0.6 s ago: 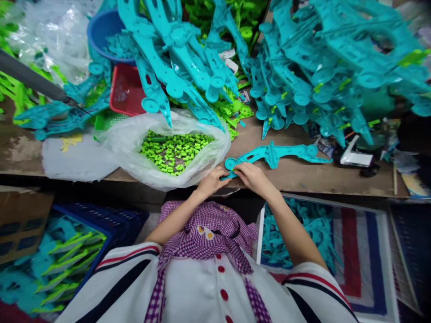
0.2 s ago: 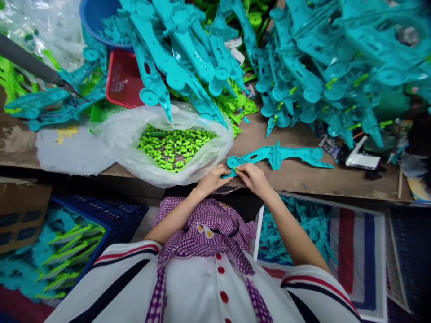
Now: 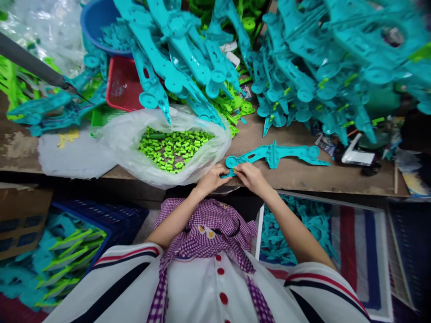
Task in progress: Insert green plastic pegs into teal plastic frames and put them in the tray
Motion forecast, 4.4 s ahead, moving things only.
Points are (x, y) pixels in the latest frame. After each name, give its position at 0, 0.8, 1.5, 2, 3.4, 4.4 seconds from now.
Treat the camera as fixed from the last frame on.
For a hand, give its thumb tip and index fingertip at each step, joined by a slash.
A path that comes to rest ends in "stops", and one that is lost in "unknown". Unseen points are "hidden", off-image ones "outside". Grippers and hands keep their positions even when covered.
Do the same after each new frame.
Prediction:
teal plastic frame: (275, 153) (278, 159) (277, 156) (270, 157) (269, 163) hidden
handful of green pegs: hidden (249, 170) hidden hidden hidden (191, 190)
small green peg: hidden hidden (336, 166) (320, 171) (322, 178) hidden
left hand: (231, 178)/(231, 176) (250, 155)/(260, 150) (282, 166)/(276, 160) (271, 168)/(268, 161) (278, 171)/(275, 167) (198, 186)/(202, 177)
right hand: (236, 174)/(234, 174) (252, 171)/(247, 158) (333, 168)/(338, 166) (322, 170)/(320, 169) (317, 184)/(322, 174) (302, 109)/(318, 92)

